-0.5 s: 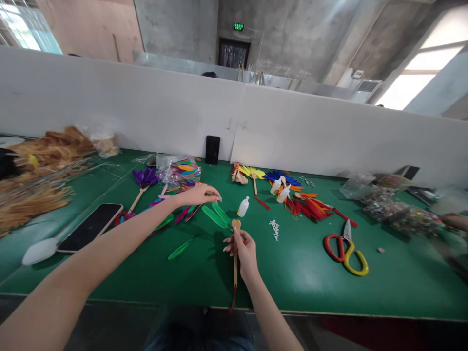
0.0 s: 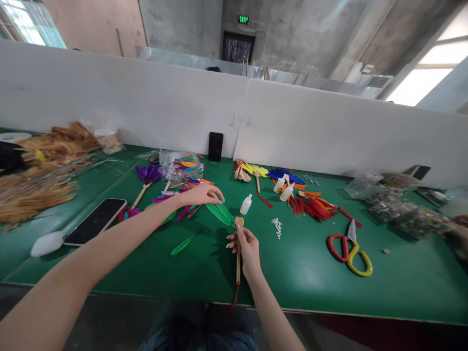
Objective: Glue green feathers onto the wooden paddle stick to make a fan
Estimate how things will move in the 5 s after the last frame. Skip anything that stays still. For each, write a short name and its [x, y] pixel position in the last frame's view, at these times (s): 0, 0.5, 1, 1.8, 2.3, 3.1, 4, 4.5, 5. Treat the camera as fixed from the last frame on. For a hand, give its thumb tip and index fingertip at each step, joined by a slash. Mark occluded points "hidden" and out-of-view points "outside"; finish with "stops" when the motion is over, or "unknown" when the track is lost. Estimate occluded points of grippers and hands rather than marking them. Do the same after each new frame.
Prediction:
wooden paddle stick with red tassel: [238, 249] [238, 251] [238, 252] [235, 254] [224, 252] [225, 253] [223, 257] stops
green feather: [183, 245] [183, 245] [183, 245] [184, 245] [197, 237] [204, 247] [194, 222] [198, 228] [198, 226]
left hand: [222, 205]/[223, 204] [219, 198]/[220, 196] [190, 216]/[187, 217] [179, 246]/[175, 255] [188, 240]/[191, 244] [185, 251]/[200, 250] [194, 201]/[199, 191] [207, 209]/[214, 208] [207, 208]/[213, 209]
right hand: [238, 226]/[236, 231] [237, 227]/[235, 231] [238, 228]/[235, 231] [237, 228]/[232, 229] [231, 224]/[220, 227] [217, 237]/[222, 228] [229, 227]/[219, 232] [227, 228]/[219, 234] [221, 231]/[218, 234]

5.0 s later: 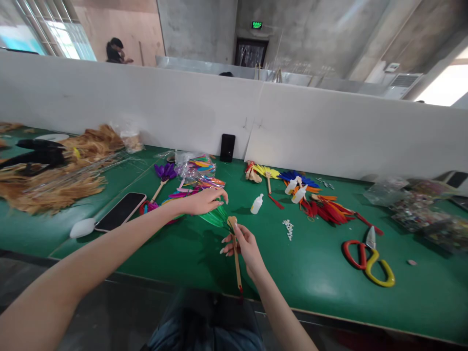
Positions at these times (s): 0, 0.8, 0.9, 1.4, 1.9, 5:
left hand: [220, 203]/[226, 204] [222, 203]/[225, 206] [223, 204]/[225, 206] [213, 184]/[213, 188] [192, 203]/[195, 206] unknown
right hand: [233, 224]/[230, 228] [234, 222]/[233, 230] [234, 222]/[233, 230] [234, 220]/[231, 227] [235, 223]/[234, 224] [265, 248]/[270, 236]

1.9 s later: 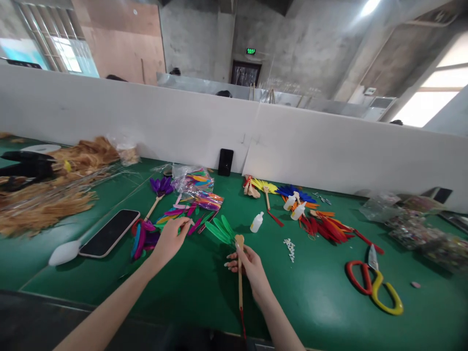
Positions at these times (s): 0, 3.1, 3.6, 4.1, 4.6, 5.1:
bunch of green feathers: [172, 232] [172, 232] [172, 232] [172, 232] [172, 227] [178, 221]
right hand: [236, 245]/[235, 246] [269, 275]/[273, 259] [269, 277]/[273, 259] [269, 277]/[274, 262] [272, 277]/[277, 264] [203, 247]/[199, 250]

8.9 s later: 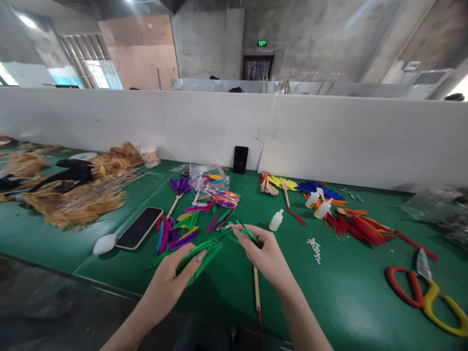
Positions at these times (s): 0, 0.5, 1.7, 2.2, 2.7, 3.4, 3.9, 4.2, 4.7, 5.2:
green feather: [250, 235] [250, 235] [263, 236] [253, 238] [255, 234] [256, 239] [250, 242] [261, 248] [256, 258] [255, 262]
bunch of green feathers: [200, 257] [204, 258] [228, 258] [227, 260] [225, 267] [221, 268] [215, 277] [213, 280] [219, 280] [222, 282]
left hand: [202, 255]/[202, 255] [207, 259]/[207, 268] [228, 258]/[230, 264] [228, 261]/[228, 275] [228, 263]/[227, 258] [216, 268]/[216, 273] [216, 286]/[204, 303] [217, 292]/[201, 308] [221, 292]/[207, 309] [224, 294]/[209, 312]
right hand: [236, 231]/[228, 234] [237, 230]/[235, 241] [247, 229]/[240, 231] [243, 234]/[241, 234] [244, 231]/[242, 242] [242, 232]/[236, 236] [248, 242]/[244, 230] [249, 240]/[243, 232] [247, 254]/[238, 236] [256, 257]/[240, 238]

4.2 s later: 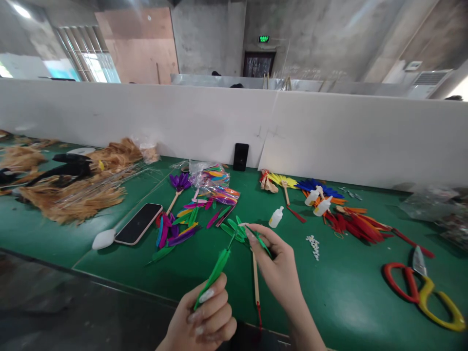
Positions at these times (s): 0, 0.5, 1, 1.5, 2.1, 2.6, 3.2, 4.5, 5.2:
green feather: [263, 244] [257, 254] [256, 257] [259, 252] [264, 249] [270, 251] [262, 248] [261, 242] [260, 246]
bunch of green feathers: [214, 275] [220, 275] [223, 277] [222, 277] [232, 280] [232, 278] [231, 278] [216, 275] [220, 275]
left hand: [218, 286]/[202, 302] [222, 286]/[208, 303] [225, 288]/[210, 305] [223, 288]/[210, 306] [232, 280]/[229, 310] [233, 277]/[227, 298] [231, 277]/[229, 282] [218, 282]/[207, 299] [224, 281]/[211, 299]
right hand: [250, 236]/[244, 228] [248, 249]/[239, 231] [257, 253]/[241, 234] [257, 246]/[247, 229] [248, 242]/[242, 243] [252, 241]/[242, 241] [248, 240]/[242, 242] [248, 236]/[241, 232] [250, 239]/[240, 232]

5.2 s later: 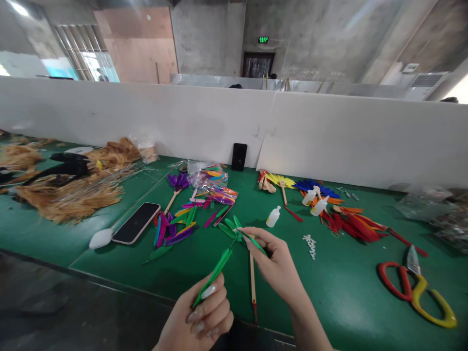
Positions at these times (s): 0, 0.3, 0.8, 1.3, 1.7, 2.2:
green feather: [256, 245] [256, 248] [248, 251] [256, 242] [269, 236] [265, 241]
bunch of green feathers: [215, 273] [215, 273] [214, 274] [212, 273] [209, 265] [186, 223]
left hand: [219, 279]/[206, 296] [216, 279]/[205, 298] [215, 280]/[206, 296] [212, 279]/[203, 296] [214, 260]/[211, 272] [183, 219]/[178, 219]
right hand: [245, 238]/[236, 231] [245, 245]/[236, 233] [254, 253]/[238, 235] [261, 243]/[249, 228] [257, 232]/[251, 231] [252, 234]/[243, 240]

